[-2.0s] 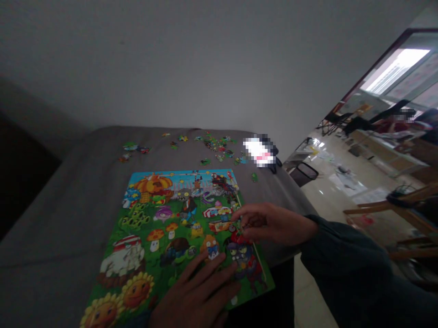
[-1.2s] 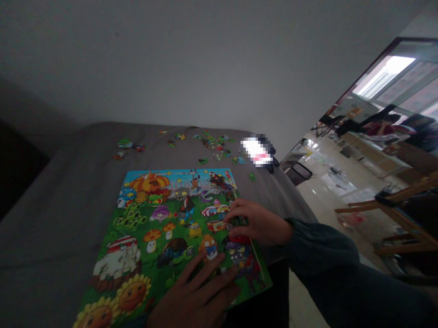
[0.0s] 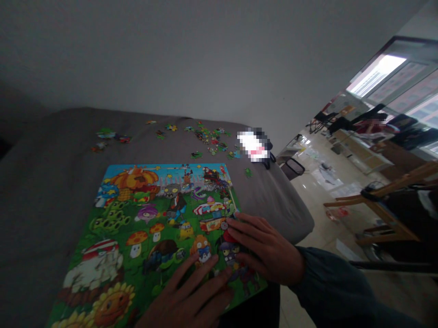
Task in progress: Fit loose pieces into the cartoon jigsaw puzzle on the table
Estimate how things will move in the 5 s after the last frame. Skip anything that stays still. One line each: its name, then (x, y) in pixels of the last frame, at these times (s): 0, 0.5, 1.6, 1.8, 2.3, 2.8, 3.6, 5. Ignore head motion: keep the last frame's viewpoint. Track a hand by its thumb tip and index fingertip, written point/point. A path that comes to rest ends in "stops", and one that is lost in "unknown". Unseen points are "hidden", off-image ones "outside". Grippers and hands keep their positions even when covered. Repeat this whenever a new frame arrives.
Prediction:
left hand: (224, 308)/(230, 293) (225, 306)/(229, 293) (222, 308)/(229, 292) (218, 305)/(230, 294) (216, 303)/(231, 293) (221, 306)/(231, 292) (232, 306)/(239, 277) outside/(208, 312)
right hand: (238, 256)/(228, 233) (241, 253)/(232, 231) (239, 250)/(230, 224) (235, 246)/(226, 215) (245, 253)/(235, 230) (234, 260)/(224, 235) (236, 256)/(226, 234) (249, 254)/(235, 228)

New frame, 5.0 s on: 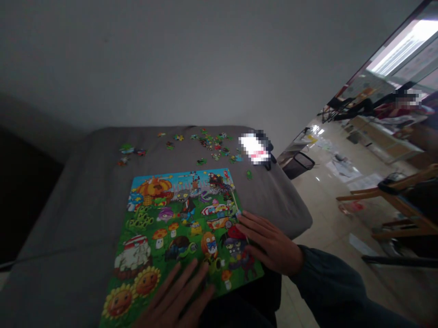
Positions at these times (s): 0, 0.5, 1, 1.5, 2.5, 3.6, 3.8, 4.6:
small patterned puzzle piece: (227, 155) (227, 155) (227, 155) (227, 155) (220, 156) (231, 196) (230, 200) (231, 205)
left hand: (190, 305)/(215, 288) (58, 249)/(65, 224) outside (153, 230)/(167, 210) (153, 190)/(157, 181) (156, 190)/(160, 181) stops
right hand: (248, 247)/(236, 227) (245, 206)/(234, 191) (243, 194)/(233, 181) (231, 161)/(226, 151) (215, 162)/(216, 159) (235, 213)/(228, 201) (233, 225)/(227, 206) (251, 187)/(249, 176)

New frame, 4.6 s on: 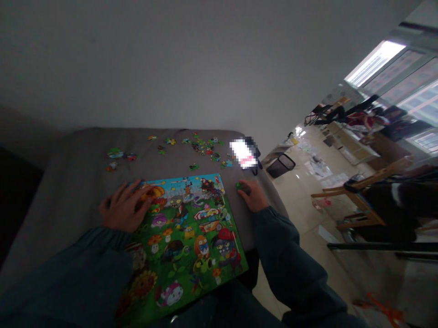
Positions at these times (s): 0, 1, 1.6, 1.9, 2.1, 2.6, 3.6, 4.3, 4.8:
green puzzle piece: (239, 186) (238, 220) (211, 252) (211, 253) (207, 262) (176, 270) (206, 259) (222, 177) (194, 268)
right hand: (239, 192)/(239, 181) (239, 219)/(233, 212) (212, 264)/(204, 245) (214, 263)/(207, 248) (207, 269)/(207, 267) (178, 279)/(170, 264) (206, 257)/(205, 255) (223, 178)/(220, 176) (196, 267)/(193, 267)

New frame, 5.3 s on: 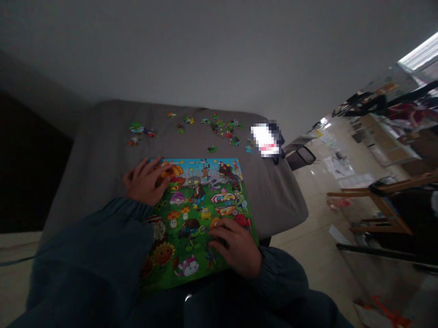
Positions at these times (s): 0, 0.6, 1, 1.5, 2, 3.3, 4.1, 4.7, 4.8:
light blue puzzle piece: (248, 149) (249, 149) (246, 161) (222, 162) (196, 165) hidden (196, 166) stops
yellow and green puzzle piece: (190, 120) (190, 120) (190, 120) (190, 120) (190, 120) hidden (206, 211) stops
right hand: (210, 245)/(206, 238) (248, 153)/(248, 143) (247, 164)/(244, 155) (223, 167)/(217, 162) (193, 167)/(194, 165) unknown

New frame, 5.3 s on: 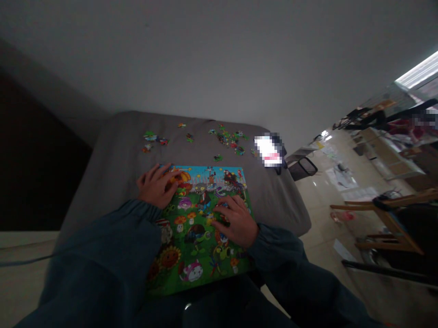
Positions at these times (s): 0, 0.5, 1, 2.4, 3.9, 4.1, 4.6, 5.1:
dark green puzzle piece: (218, 158) (218, 158) (220, 157) (236, 231) (233, 232) stops
right hand: (213, 223)/(213, 213) (223, 207)/(224, 198) (218, 162)/(216, 157) (240, 236)/(230, 228) (236, 243)/(230, 223) (247, 233)/(244, 215) (250, 161)/(250, 149) (250, 156)/(248, 145)

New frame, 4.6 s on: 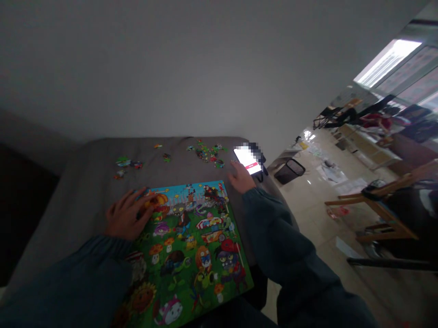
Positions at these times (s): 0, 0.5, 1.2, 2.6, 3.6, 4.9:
green patterned puzzle piece: (233, 162) (231, 164) (228, 178) (160, 246) (165, 241) (171, 241)
left hand: (152, 206)/(155, 195) (150, 205)/(156, 195) (157, 204)/(159, 193) (164, 197)/(171, 191) (171, 199)/(174, 188) (168, 239)/(173, 234)
right hand: (231, 174)/(229, 162) (230, 168)/(228, 158) (229, 179)/(224, 171) (167, 249)/(162, 246) (170, 253)/(171, 249) (198, 222)/(194, 227)

